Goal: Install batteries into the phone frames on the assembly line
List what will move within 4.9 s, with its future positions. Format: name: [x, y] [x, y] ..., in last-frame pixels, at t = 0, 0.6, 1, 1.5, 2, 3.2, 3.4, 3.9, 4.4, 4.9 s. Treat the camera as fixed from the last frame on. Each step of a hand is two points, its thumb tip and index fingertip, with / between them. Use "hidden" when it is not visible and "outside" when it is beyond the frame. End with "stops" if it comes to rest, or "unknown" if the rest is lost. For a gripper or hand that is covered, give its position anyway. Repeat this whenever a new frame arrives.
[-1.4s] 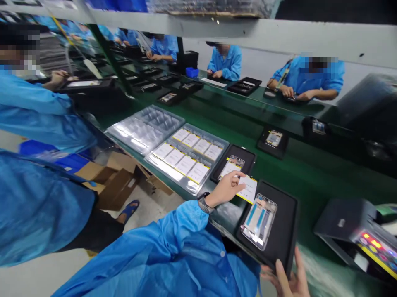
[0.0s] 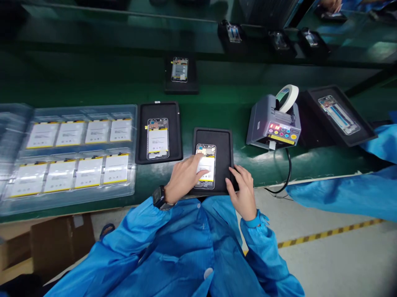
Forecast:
left hand: [206, 171]/[203, 156] [207, 169]/[205, 143] [208, 169]/[205, 143] [208, 170]/[206, 143] [207, 170]/[206, 144] [207, 153]/[207, 141] [204, 155]/[207, 142] [207, 154]/[206, 146] stops
right hand: [230, 179]/[228, 169] [213, 156]/[215, 146] [211, 155]/[214, 146] [210, 154]/[217, 144] [212, 156]/[218, 140] [212, 155]/[218, 137] [211, 156]/[218, 137] [216, 159]/[216, 151] [279, 145]/[280, 152] [272, 143]/[276, 150]

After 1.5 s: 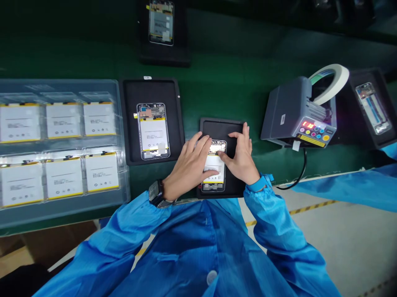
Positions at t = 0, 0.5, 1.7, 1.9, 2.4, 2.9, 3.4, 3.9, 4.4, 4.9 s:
small piece of white tape: [296, 145] [296, 145] [296, 145] [296, 145] [296, 145] [296, 145] [293, 147] [299, 151] [227, 182] [223, 183]
left hand: [217, 170]/[215, 139] [215, 170]/[215, 140] [215, 151]/[216, 136] [211, 153]/[215, 137] [215, 150]/[214, 141] [215, 148]/[214, 141] [214, 148]/[215, 141] [211, 153]/[214, 138] [211, 198]/[209, 169] [218, 198]/[211, 169]
right hand: [219, 151]/[227, 139] [220, 153]/[228, 134] [220, 152]/[228, 130] [220, 152]/[229, 130] [227, 158]/[227, 148] [304, 147]/[302, 153] [296, 143]/[298, 152] [300, 150]/[302, 157] [230, 184]/[227, 187] [227, 182]/[226, 183]

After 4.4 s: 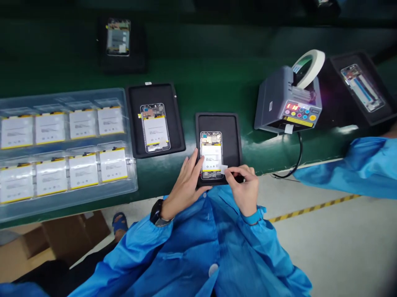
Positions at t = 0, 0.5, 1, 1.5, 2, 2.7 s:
right hand: [225, 170]/[224, 173] [223, 169]/[224, 171] [227, 168]/[227, 171] [223, 169]/[223, 172] [222, 169]/[223, 172] [220, 164]/[236, 146]

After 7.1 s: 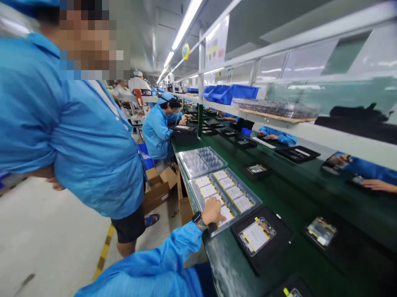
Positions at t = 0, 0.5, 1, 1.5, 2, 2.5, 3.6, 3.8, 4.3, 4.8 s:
white battery with yellow edges: [224, 216] [223, 216] [225, 214] [260, 262] outside outside stops
left hand: [225, 221]/[220, 208] [221, 210]/[218, 203] [227, 208]/[225, 204] [262, 259]/[252, 251] outside outside outside outside outside outside

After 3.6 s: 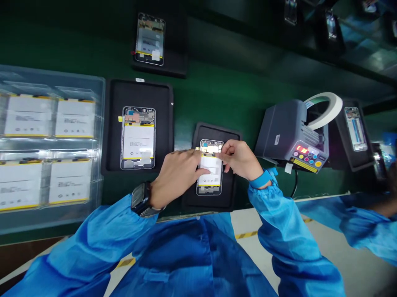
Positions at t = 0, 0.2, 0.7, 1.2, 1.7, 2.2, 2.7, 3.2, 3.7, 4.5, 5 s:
phone frame: [210, 167] [210, 166] [210, 167] [209, 167] [210, 168] [210, 167] [213, 168] [219, 172] [230, 169] [225, 169] [221, 167]
white battery with yellow edges: [210, 171] [209, 171] [210, 171] [209, 170] [210, 171] [209, 170] [212, 171] [219, 177] [227, 175] [222, 176] [220, 172]
left hand: [205, 170]/[197, 165] [205, 171]/[197, 165] [208, 169]/[198, 164] [208, 168]/[197, 163] [208, 167]/[197, 163] [210, 166]/[199, 160] [210, 169]/[204, 165] [229, 169]/[220, 161] [239, 166]/[232, 154] [233, 165]/[226, 159] [234, 158]/[222, 150]
right hand: [212, 155]/[222, 156] [215, 154]/[223, 155] [209, 153]/[222, 154] [214, 154]/[222, 155] [209, 154]/[223, 153] [210, 152]/[222, 154] [220, 165]/[224, 166] [219, 162]/[226, 167] [236, 162]/[236, 164] [234, 166]/[232, 168] [293, 173]/[282, 178]

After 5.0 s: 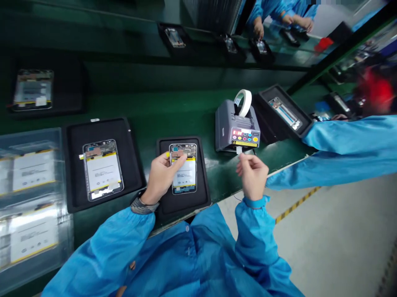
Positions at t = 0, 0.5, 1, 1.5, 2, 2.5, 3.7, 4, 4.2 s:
phone frame: [184, 168] [188, 170] [192, 171] [186, 162] [187, 162] [184, 157] stops
white battery with yellow edges: [184, 172] [187, 174] [191, 174] [186, 164] [187, 165] [185, 161] stops
small piece of white tape: [239, 150] [237, 152] [238, 151] [237, 149] [238, 150] [238, 156] [194, 170] stops
left hand: [187, 156]/[183, 155] [190, 168]/[187, 159] [192, 180]/[191, 158] [188, 167]/[181, 149] [189, 168]/[182, 150] [187, 165]/[178, 147] [190, 172]/[182, 146] stops
right hand: [237, 152]/[236, 160] [238, 150]/[244, 159] [238, 153]/[243, 156] [241, 148]/[242, 153] [238, 147]/[243, 156] [236, 156]/[241, 161] [195, 173]/[198, 175] stops

